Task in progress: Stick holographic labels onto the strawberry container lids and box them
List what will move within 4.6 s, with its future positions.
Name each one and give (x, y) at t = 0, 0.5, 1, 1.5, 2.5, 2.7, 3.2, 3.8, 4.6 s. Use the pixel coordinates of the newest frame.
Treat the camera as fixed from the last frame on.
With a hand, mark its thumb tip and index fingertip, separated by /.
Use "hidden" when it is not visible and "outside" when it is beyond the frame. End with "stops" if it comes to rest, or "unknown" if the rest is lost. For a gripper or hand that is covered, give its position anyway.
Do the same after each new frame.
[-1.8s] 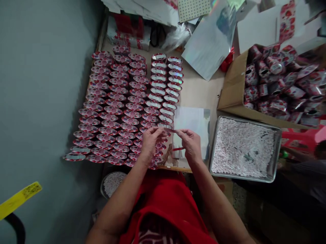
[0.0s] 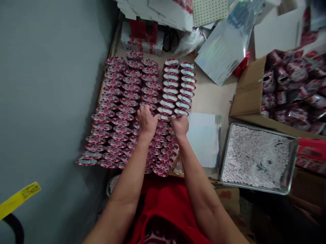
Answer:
left hand: (159, 115)/(153, 112) (161, 131)/(159, 133) (162, 132)/(161, 134) (163, 132)/(161, 134) (157, 122)/(155, 122) (157, 122)/(155, 123) (157, 120)/(149, 117) (218, 118)/(218, 111) (215, 113)/(213, 115)
right hand: (170, 116)/(177, 117) (167, 117)/(173, 122) (169, 117)/(174, 125) (171, 117)/(175, 125) (168, 123)/(171, 124) (168, 123)/(171, 124) (168, 122)/(175, 121) (221, 133)/(219, 133) (220, 119)/(217, 112)

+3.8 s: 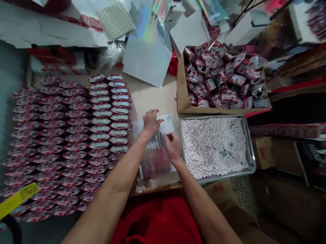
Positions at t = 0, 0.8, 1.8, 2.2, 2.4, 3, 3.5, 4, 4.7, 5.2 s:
holographic label strip: hidden hidden (163, 142) (138, 155) (112, 161) (103, 152) (100, 154) stops
holographic label strip: hidden hidden hidden hidden hidden hidden hidden (94, 168) (97, 163) (101, 160)
left hand: (163, 120)/(160, 113) (162, 115)/(163, 117) (150, 136)/(156, 141) (127, 157)/(129, 159) (99, 163)/(101, 165) (91, 154)/(92, 155) (87, 155)/(79, 156) (81, 181)/(89, 179) (92, 162)/(91, 165) (91, 159)/(82, 158)
right hand: (166, 135)/(165, 136) (167, 120)/(163, 114) (167, 144)/(169, 145) (141, 157)/(144, 158) (115, 159)/(120, 161) (104, 152)/(109, 153) (102, 150)/(113, 149) (93, 156)/(107, 156) (103, 162)/(106, 161) (106, 158)/(114, 153)

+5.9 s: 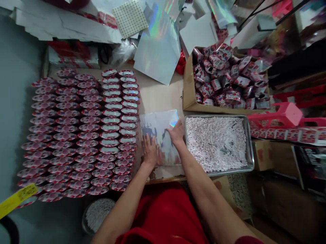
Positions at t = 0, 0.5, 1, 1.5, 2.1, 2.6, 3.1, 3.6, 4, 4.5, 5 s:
holographic label sheet: (161, 138) (178, 148) (184, 155) (177, 153) (172, 158) (168, 159) (169, 155) (164, 152) (164, 155) (169, 152) (166, 148)
holographic label strip: hidden hidden hidden hidden hidden hidden hidden hidden hidden (140, 179) (115, 174)
left hand: (157, 145)/(154, 137) (160, 135)/(148, 128) (172, 139)/(162, 130) (173, 148)/(170, 140) (167, 140)/(166, 141) (163, 141)/(157, 143) (153, 139)/(150, 140) (141, 144)/(141, 144) (139, 146)/(140, 146) (140, 145)/(139, 142) (101, 170)/(111, 169)
right hand: (169, 127)/(178, 118) (195, 139)/(197, 124) (204, 148)/(199, 137) (197, 149)/(196, 141) (174, 145)/(172, 142) (185, 142)/(186, 143) (184, 132)/(184, 133) (144, 144)/(140, 139) (144, 155)/(138, 150) (146, 179)/(146, 180) (115, 174)/(123, 173)

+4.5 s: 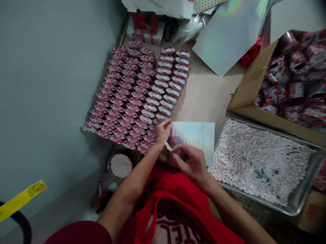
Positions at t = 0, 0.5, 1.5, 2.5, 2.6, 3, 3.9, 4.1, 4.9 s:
holographic label strip: (169, 147) (148, 138) (141, 126) stops
holographic label strip: hidden hidden hidden hidden hidden (137, 133) (138, 130) (141, 124) (140, 131)
left hand: (172, 124)/(171, 121) (138, 129)/(143, 133) (135, 123)/(135, 124) (131, 124)/(130, 125) (130, 126)/(131, 129) (130, 135)/(132, 136) (133, 127)/(133, 129) (133, 127)/(130, 127) (182, 123)/(184, 119)
right hand: (173, 150)/(173, 152) (147, 136)/(152, 139) (144, 127)/(145, 129) (148, 125)/(153, 128) (148, 125)/(153, 128) (142, 125)/(147, 130) (141, 130)/(146, 131) (143, 130)/(146, 131) (195, 122)/(193, 116)

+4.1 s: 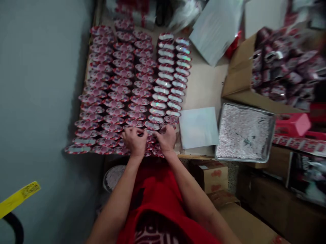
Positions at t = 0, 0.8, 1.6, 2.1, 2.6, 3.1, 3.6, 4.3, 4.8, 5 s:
holographic label sheet: (199, 127) (196, 129) (202, 131) (202, 136) (209, 132) (204, 133) stops
holographic label strip: (152, 125) (153, 134) stops
holographic label strip: hidden hidden hidden (194, 129) (216, 146) (162, 152) (149, 141) (149, 139) (147, 141) (147, 141)
left hand: (144, 130)/(141, 132) (191, 115)/(191, 111) (193, 120)/(191, 119) (191, 127)/(191, 126) (193, 128)/(190, 125) (153, 150)/(153, 149) (142, 139)/(142, 140) (143, 137)/(141, 137) (139, 154)/(142, 151) (142, 163)/(142, 157)
right hand: (156, 132)/(161, 131) (203, 112)/(200, 107) (197, 120)/(190, 115) (199, 134)/(193, 130) (224, 151)/(222, 150) (170, 153)/(171, 152) (155, 142)/(156, 140) (153, 139)/(155, 141) (152, 141)/(157, 147) (148, 142)/(154, 149)

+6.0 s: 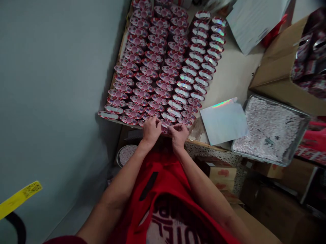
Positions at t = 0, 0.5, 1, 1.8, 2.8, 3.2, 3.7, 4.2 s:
holographic label strip: hidden hidden hidden hidden hidden (246, 110) (216, 112) (199, 105)
left hand: (160, 123)/(161, 124) (161, 121)/(161, 122) (160, 120)/(155, 117) (213, 113)/(213, 107) (210, 109)/(210, 109) (218, 103)/(218, 106) (212, 107)/(206, 110) (195, 102)/(196, 102)
right hand: (170, 126)/(175, 127) (171, 124)/(176, 123) (171, 124)/(176, 124) (223, 114)/(220, 110) (227, 117)/(222, 118) (255, 110)/(247, 116) (225, 111)/(221, 116) (205, 104)/(202, 109)

